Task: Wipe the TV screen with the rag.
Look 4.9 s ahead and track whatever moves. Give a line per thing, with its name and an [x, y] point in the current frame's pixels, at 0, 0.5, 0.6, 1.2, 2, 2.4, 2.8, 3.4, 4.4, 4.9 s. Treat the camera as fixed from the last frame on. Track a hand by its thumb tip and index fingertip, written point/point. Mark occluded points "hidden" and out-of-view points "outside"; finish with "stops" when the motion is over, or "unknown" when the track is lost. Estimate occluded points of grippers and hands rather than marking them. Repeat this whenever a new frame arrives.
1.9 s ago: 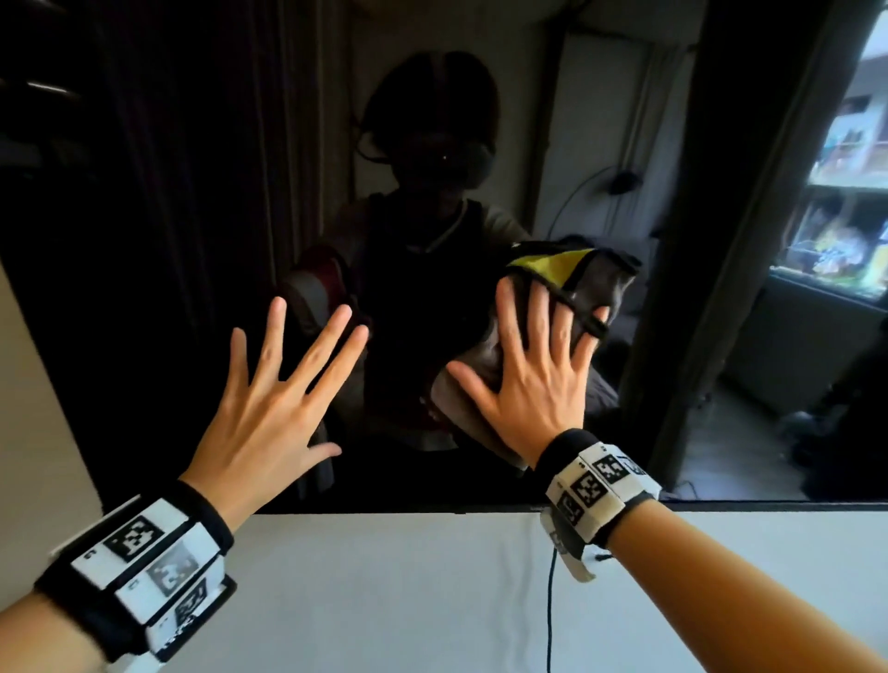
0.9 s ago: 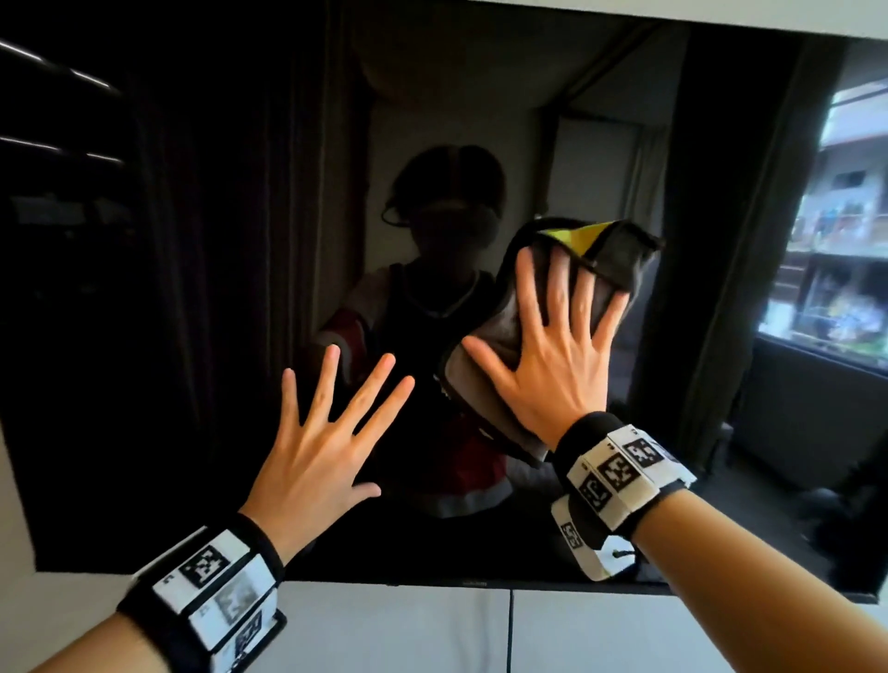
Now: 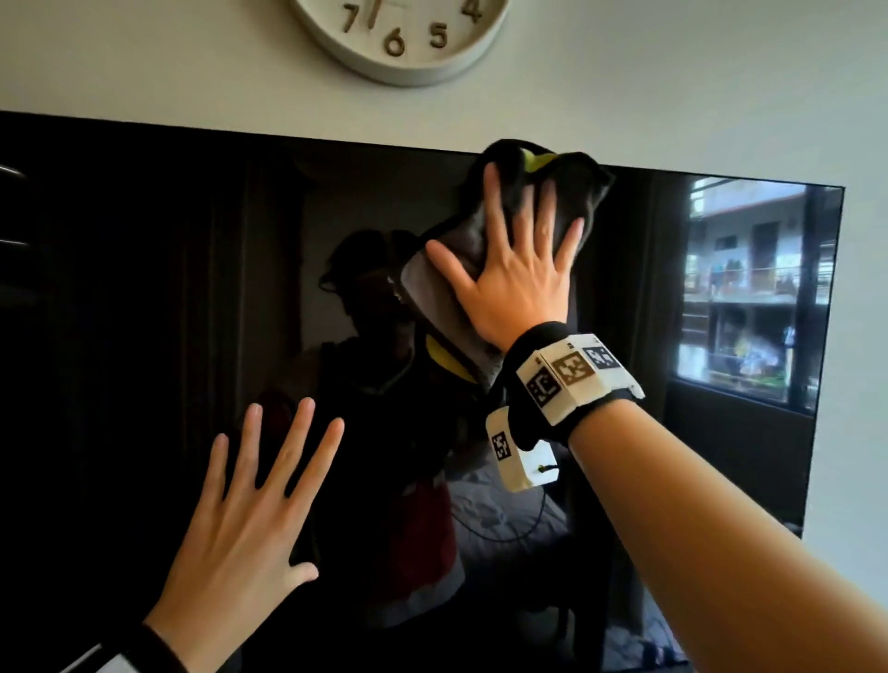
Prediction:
gray and yellow rag: [499, 257] [555, 310] [590, 309] [597, 419] [592, 530] [623, 558] [594, 589] [605, 600] [683, 606] [707, 618]
left hand: [310, 620]/[328, 435] [440, 545]/[455, 384] [444, 541]/[460, 383] [449, 527]/[465, 381] [480, 598]/[488, 452] [472, 625]/[483, 475] [474, 636]/[484, 480] [472, 636]/[480, 484] outside/[546, 532] outside/[581, 540]
right hand: [433, 245]/[492, 172] [493, 301]/[548, 227] [524, 302]/[581, 234] [533, 411]/[589, 349] [527, 520]/[588, 462] [562, 540]/[625, 493] [529, 580]/[586, 515] [549, 585]/[599, 521] [637, 581]/[695, 532] [659, 591]/[713, 544]

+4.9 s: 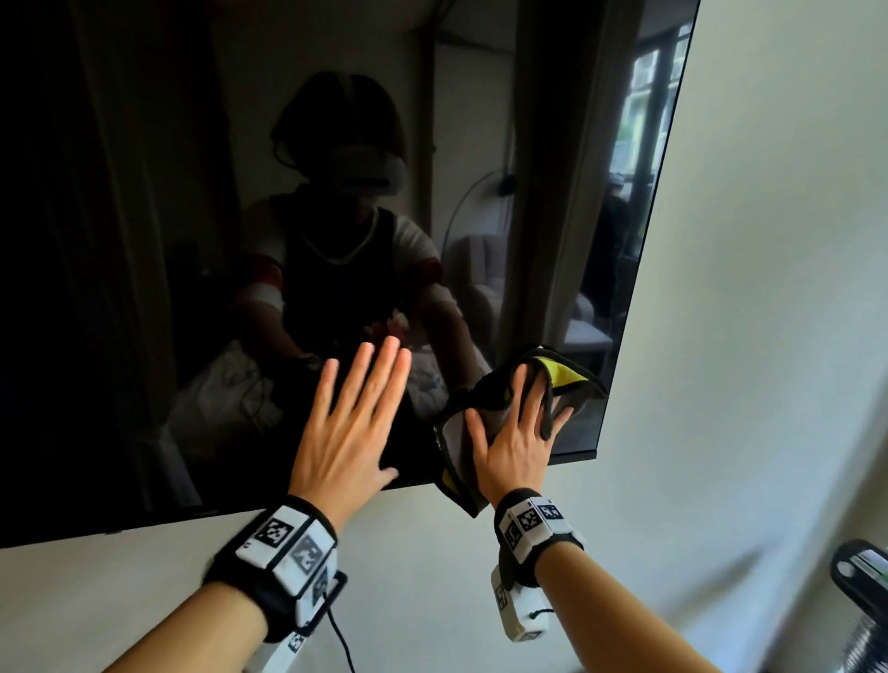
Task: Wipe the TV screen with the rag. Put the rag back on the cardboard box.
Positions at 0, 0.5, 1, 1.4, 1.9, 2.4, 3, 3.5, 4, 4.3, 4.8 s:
gray and yellow rag: [511, 423] [534, 415] [554, 332] [547, 262] [558, 195] [585, 113] [567, 46] [490, 70] [429, 157] [387, 289] [353, 570]
left hand: [386, 488]/[389, 357] [449, 487]/[467, 376] [447, 458]/[457, 347] [447, 406]/[445, 269] [452, 411]/[439, 273] [473, 331]/[456, 225] [464, 320]/[456, 215] [432, 301]/[400, 193] [392, 225]/[344, 166] [374, 302]/[380, 272] [329, 535]/[343, 537]
right hand: [474, 404]/[530, 363] [496, 402]/[537, 353] [513, 311]/[573, 264] [497, 242]/[557, 183] [511, 160]/[583, 99] [539, 66]/[622, 8] outside [432, 41]/outside [382, 123]/[427, 56] [391, 239]/[389, 239] [374, 565]/[363, 568]

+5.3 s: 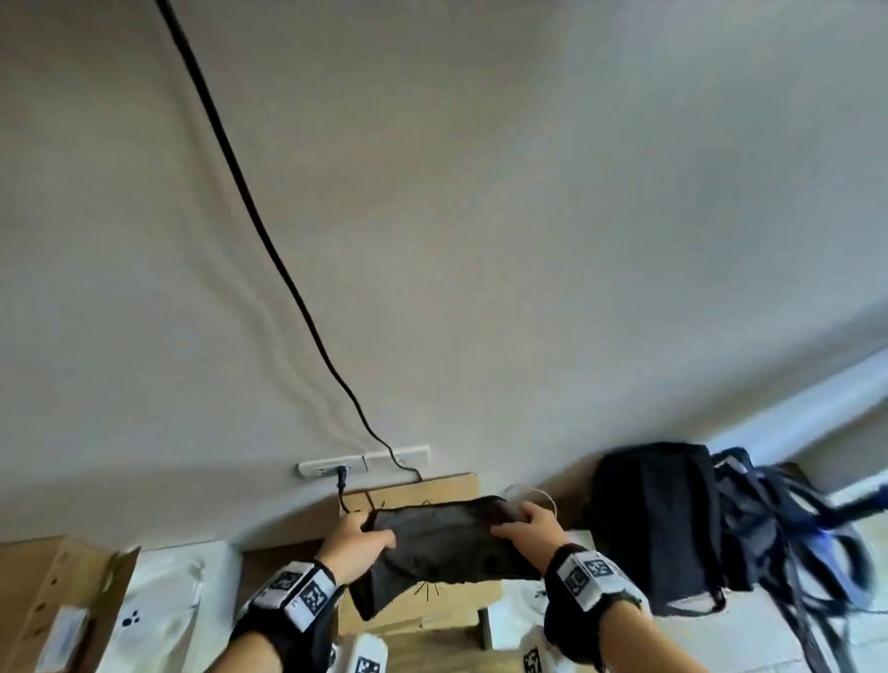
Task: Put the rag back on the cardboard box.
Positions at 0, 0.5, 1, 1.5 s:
gray and yellow rag: [441, 544] [413, 554] [410, 544] [409, 544]
left hand: [392, 543]/[389, 538] [367, 565]/[363, 548] [373, 543]/[362, 524] [380, 542]/[378, 532]
right hand: [488, 527]/[496, 520] [451, 539]/[462, 528] [445, 528]/[462, 505] [434, 529]/[441, 521]

